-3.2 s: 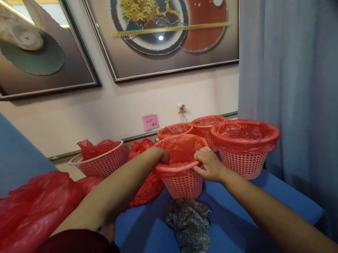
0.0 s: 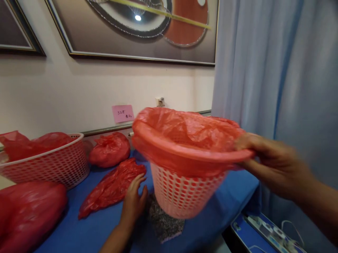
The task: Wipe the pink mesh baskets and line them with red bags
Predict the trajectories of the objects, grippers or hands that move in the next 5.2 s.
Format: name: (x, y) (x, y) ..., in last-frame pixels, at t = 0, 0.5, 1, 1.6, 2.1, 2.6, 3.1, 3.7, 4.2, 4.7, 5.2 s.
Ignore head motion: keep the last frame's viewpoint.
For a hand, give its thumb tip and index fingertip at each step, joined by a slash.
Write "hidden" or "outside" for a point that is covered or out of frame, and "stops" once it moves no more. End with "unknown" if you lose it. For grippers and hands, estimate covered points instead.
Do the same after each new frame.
pink mesh basket with red liner: (187, 163) hidden hidden (253, 153) (252, 150) (246, 156) (246, 156) hidden hidden hidden hidden
pink mesh basket with red liner: hidden (212, 140) (200, 145) (196, 143) (197, 148) stops
pale pink mesh basket: (48, 165) (48, 165) (48, 165) (48, 165) (48, 165) (48, 165) (48, 165) (48, 165) (55, 164) (56, 156) (78, 155)
filled red plastic bag: (37, 145) (37, 145) (37, 145) (37, 145) (37, 145) (37, 145) (37, 145) (37, 145) (37, 145) (46, 138) (71, 142)
left hand: (147, 185)/(149, 178) (207, 139)/(208, 129) (198, 140)/(199, 141) (193, 141)/(196, 141) (186, 158)/(190, 152) (150, 192)/(153, 189) (144, 205)/(149, 201) (110, 186)/(108, 174) (59, 160)/(60, 159) (56, 156)/(61, 150) (70, 177)/(69, 182)

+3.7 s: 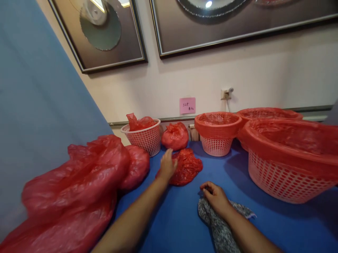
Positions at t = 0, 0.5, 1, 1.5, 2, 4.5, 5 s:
pale pink mesh basket: (144, 138) (148, 134) (149, 128) (170, 133) (222, 181) (208, 158) (203, 160)
filled red plastic bag: (142, 124) (142, 124) (145, 113) (161, 119) (205, 178) (146, 124) (148, 130)
left hand: (175, 160)/(174, 150) (149, 130)/(149, 129) (148, 126)/(150, 123) (159, 147)/(158, 150) (190, 225)/(202, 211) (141, 112)/(140, 110) unknown
right hand: (201, 188)/(200, 190) (201, 189)/(198, 190) (201, 189)/(198, 191) (216, 182)/(213, 174) (238, 199)/(246, 188) (232, 193)/(235, 187) (228, 195)/(229, 189)

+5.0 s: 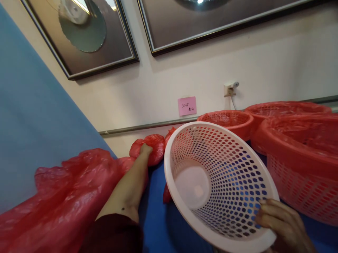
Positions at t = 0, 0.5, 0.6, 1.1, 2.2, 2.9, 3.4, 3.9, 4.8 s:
pale pink mesh basket: (217, 184) (213, 211) (200, 217) outside (205, 209) (212, 192) (215, 192) (212, 191) (211, 187)
filled red plastic bag: (145, 137) (149, 145) stops
gray speckled cloth: outside outside outside (234, 218) (210, 179) (217, 180) (203, 193) (218, 176) (202, 186)
right hand: (259, 236)/(257, 223) outside outside outside (240, 225)/(245, 199) (249, 233)/(259, 214) outside/(232, 248) (252, 226)/(249, 203) (247, 239)/(240, 214)

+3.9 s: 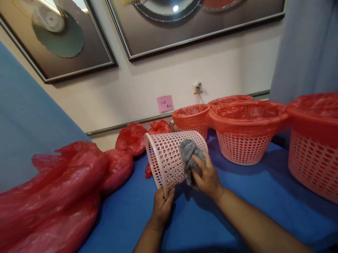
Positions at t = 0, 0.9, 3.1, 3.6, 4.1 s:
gray speckled cloth: (192, 158) (182, 166) (197, 156) (190, 161) (182, 167)
right hand: (195, 170)/(192, 156) (190, 176)/(185, 162) (200, 161)/(199, 147) (194, 170)/(192, 155) (189, 180)/(184, 162)

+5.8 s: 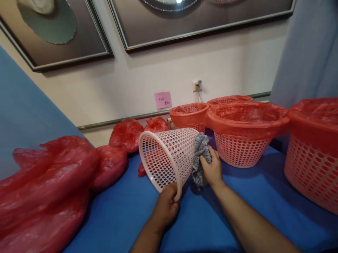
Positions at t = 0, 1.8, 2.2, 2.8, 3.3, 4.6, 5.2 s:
gray speckled cloth: (201, 157) (206, 159) (181, 172) (188, 156) (203, 157) (184, 162) (201, 159)
right hand: (201, 157)/(204, 147) (207, 151)/(208, 148) (188, 184)/(184, 168) (192, 172)/(192, 156) (203, 155)/(205, 146) (189, 181)/(187, 163) (202, 155)/(204, 148)

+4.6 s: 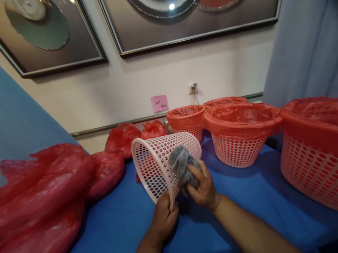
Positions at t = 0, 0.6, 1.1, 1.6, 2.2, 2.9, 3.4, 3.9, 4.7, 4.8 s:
pale pink mesh basket: (165, 163) (165, 165) (165, 164) (168, 161) (164, 159) (169, 160) stops
gray speckled cloth: (183, 166) (201, 162) (199, 164) (179, 180) (187, 161) (204, 160) (184, 168) (181, 171) (179, 181) (182, 173)
left hand: (180, 204)/(182, 189) (177, 204)/(181, 188) (176, 202)/(181, 185) (178, 201)/(183, 189) (179, 190)/(172, 171) (175, 193)/(176, 185) (176, 195)/(179, 187) (176, 198)/(180, 187) (181, 197)/(184, 187) (178, 199)/(183, 185)
right hand: (189, 184)/(186, 166) (201, 158)/(202, 150) (199, 160)/(201, 151) (186, 198)/(178, 180) (192, 174)/(188, 158) (204, 153)/(206, 146) (188, 176)/(187, 158) (186, 184)/(183, 164) (184, 196)/(179, 175) (189, 180)/(188, 163)

